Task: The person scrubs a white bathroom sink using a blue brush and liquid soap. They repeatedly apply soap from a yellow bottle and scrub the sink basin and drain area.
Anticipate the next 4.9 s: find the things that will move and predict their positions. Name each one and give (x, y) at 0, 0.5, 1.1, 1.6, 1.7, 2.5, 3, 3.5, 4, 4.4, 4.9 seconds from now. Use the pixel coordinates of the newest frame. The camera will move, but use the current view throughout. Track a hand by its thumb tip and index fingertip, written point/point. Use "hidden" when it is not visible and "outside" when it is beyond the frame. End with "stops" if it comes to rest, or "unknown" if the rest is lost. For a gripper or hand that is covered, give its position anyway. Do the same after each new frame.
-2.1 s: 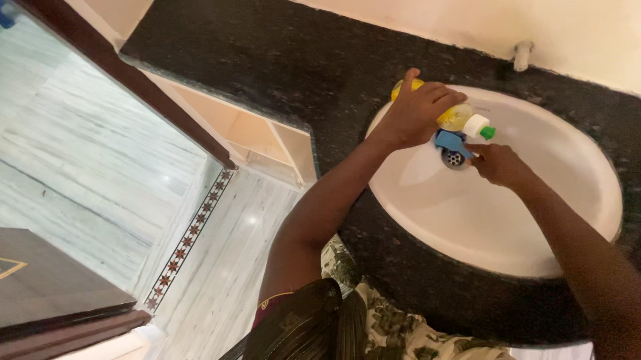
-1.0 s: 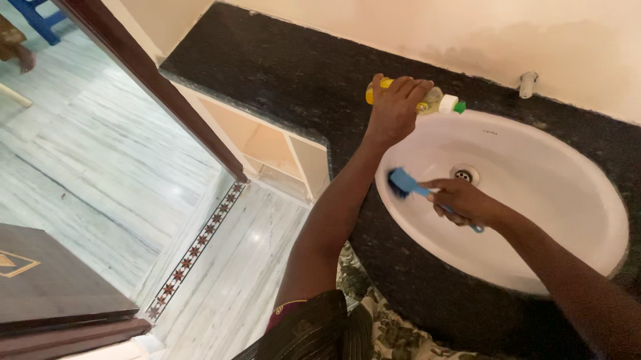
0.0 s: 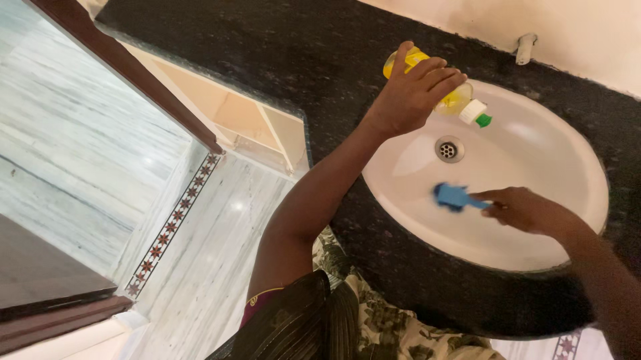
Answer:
yellow liquid soap bottle: (435, 89) (434, 92) (428, 80) (406, 69) (405, 69) (411, 74) (400, 83) (406, 84) (414, 94) (421, 93) (422, 101)
blue scrub brush: (469, 201) (495, 155) (499, 122) (457, 102) (443, 100) (465, 106) (594, 225) (519, 229) (499, 167) (449, 162) (433, 154)
left hand: (437, 90)/(460, 76) (435, 91)/(456, 77) (428, 82)/(448, 62) (405, 70)/(423, 49) (409, 69)/(422, 47) (413, 75)/(432, 57) (404, 84)/(421, 68) (406, 88)/(426, 70) (415, 105)/(431, 79) (418, 105)/(436, 76) (419, 110)/(441, 86)
right hand: (483, 214)/(473, 199) (504, 168)/(498, 154) (513, 139)/(509, 125) (467, 115)/(464, 101) (457, 112)/(451, 99) (485, 116)/(470, 104) (614, 234)/(599, 219) (542, 230)/(532, 223) (499, 173)/(495, 169) (456, 172)/(446, 155) (438, 166)/(434, 151)

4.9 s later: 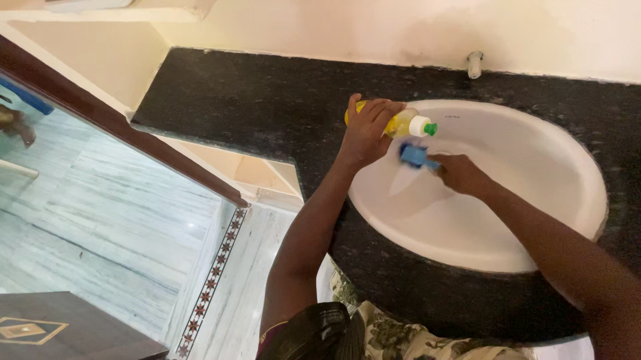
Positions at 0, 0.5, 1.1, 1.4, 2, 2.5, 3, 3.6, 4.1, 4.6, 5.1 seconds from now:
blue scrub brush: (428, 163) (438, 200) (459, 168) (430, 177) (483, 169) (491, 180) (526, 179) (447, 162) (460, 154) (433, 159) (414, 165)
right hand: (435, 173)/(429, 160) (461, 200)/(440, 195) (470, 180)/(453, 163) (452, 188)/(441, 176) (487, 177)/(480, 169) (507, 185)/(496, 180) (527, 178)/(539, 180) (458, 170)/(451, 162) (469, 165)/(460, 155) (437, 166)/(431, 156) (427, 177)/(414, 151)

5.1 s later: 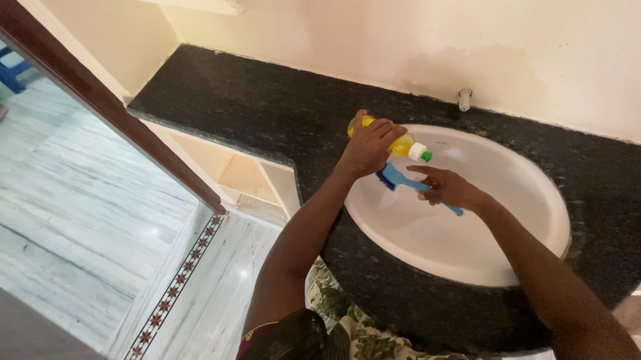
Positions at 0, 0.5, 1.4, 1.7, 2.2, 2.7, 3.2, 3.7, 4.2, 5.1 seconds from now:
yellow liquid soap bottle: (390, 140) (398, 135) (363, 118) (348, 112) (399, 146) (403, 153) (401, 152) (402, 155) stops
blue scrub brush: (410, 184) (407, 201) (398, 199) (429, 186) (422, 181) (397, 192) (404, 202) (421, 186) (459, 179) (455, 181)
left hand: (391, 146)/(403, 128) (403, 150)/(399, 121) (375, 123)/(360, 102) (362, 117)/(347, 97) (391, 169)/(396, 139) (391, 173)/(400, 144) (387, 174)/(397, 146) stops
right hand: (421, 196)/(411, 171) (438, 198)/(424, 197) (420, 210)/(406, 195) (440, 199)/(433, 185) (431, 197)/(422, 181) (416, 205)/(408, 191) (428, 211)/(413, 201) (437, 198)/(426, 183) (465, 191)/(458, 175) (464, 192)/(457, 182)

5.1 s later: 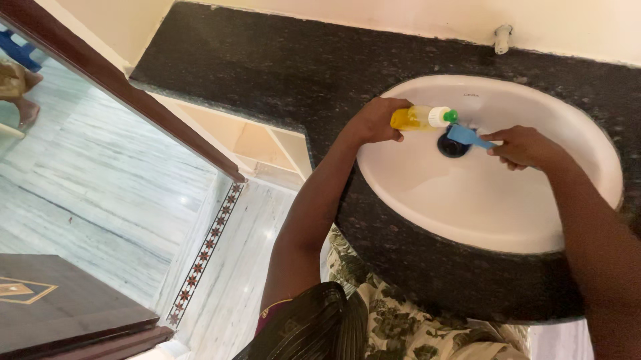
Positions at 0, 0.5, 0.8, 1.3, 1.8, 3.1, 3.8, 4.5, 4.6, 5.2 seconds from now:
blue scrub brush: (478, 141) (466, 146) (484, 130) (470, 133) (482, 149) (461, 179) (480, 134) (419, 159) (424, 158) (464, 126)
left hand: (399, 141)/(411, 109) (398, 140)/(410, 107) (407, 134)/(415, 99) (405, 130)/(413, 94) (402, 130)/(411, 95) (400, 134)/(412, 101) stops
right hand: (488, 154)/(480, 142) (474, 156)/(470, 147) (489, 139)/(488, 136) (470, 146)/(467, 133) (493, 154)/(487, 147) (486, 177)/(477, 174) (483, 146)/(480, 131) (436, 173)/(424, 158) (442, 171)/(431, 158) (483, 144)/(468, 130)

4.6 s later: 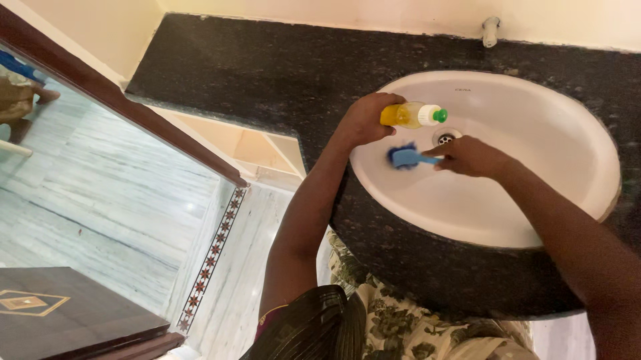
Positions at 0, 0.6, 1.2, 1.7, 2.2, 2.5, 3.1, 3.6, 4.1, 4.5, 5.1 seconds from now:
yellow liquid soap bottle: (411, 115) (410, 117) (411, 116) (387, 126) (402, 116) (422, 123) (437, 116) (417, 120) (423, 116) (408, 132) (439, 120)
blue scrub brush: (419, 158) (458, 124) (479, 145) (487, 124) (521, 192) (430, 216) (481, 127) (425, 197) (439, 174) (449, 160) (477, 155)
left hand: (393, 135)/(403, 103) (392, 137)/(402, 105) (393, 136)/(402, 104) (379, 144)/(384, 113) (390, 133)/(399, 100) (394, 138)/(415, 109) (405, 113)/(425, 96) (387, 110)/(411, 94) (400, 115)/(417, 96) (391, 129)/(407, 114) (411, 116)/(432, 102)
right hand: (437, 170)/(426, 157) (477, 142)/(462, 128) (488, 152)/(483, 143) (531, 137)/(521, 122) (549, 198)/(538, 185) (465, 222)/(451, 218) (496, 151)/(484, 136) (445, 201)/(432, 190) (451, 189)/(436, 169) (463, 175)/(448, 156) (483, 165)/(478, 151)

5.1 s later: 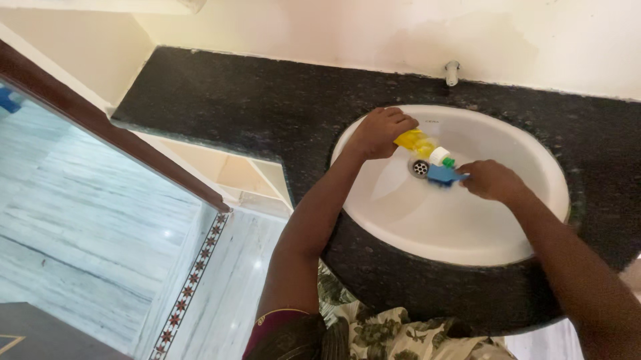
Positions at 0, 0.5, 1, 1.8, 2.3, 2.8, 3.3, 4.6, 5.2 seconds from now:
yellow liquid soap bottle: (421, 144) (421, 139) (417, 132) (413, 127) (411, 132) (412, 132) (407, 114) (385, 102) (373, 98)
blue scrub brush: (454, 176) (441, 177) (435, 177) (442, 168) (497, 184) (518, 193) (511, 210) (489, 127) (441, 118)
left hand: (396, 140)/(414, 128) (403, 135)/(417, 119) (398, 133)/(408, 111) (392, 138)/(404, 114) (385, 136)/(400, 117) (386, 136)/(403, 118) (386, 124)/(394, 100) (356, 111)/(368, 86) (351, 106)/(357, 84)
right hand: (460, 185)/(455, 173) (453, 188)/(447, 177) (445, 186)/(435, 173) (452, 181)/(442, 168) (511, 200)/(497, 187) (525, 202)/(510, 192) (523, 203)/(513, 196) (504, 140)/(499, 122) (455, 127)/(445, 115)

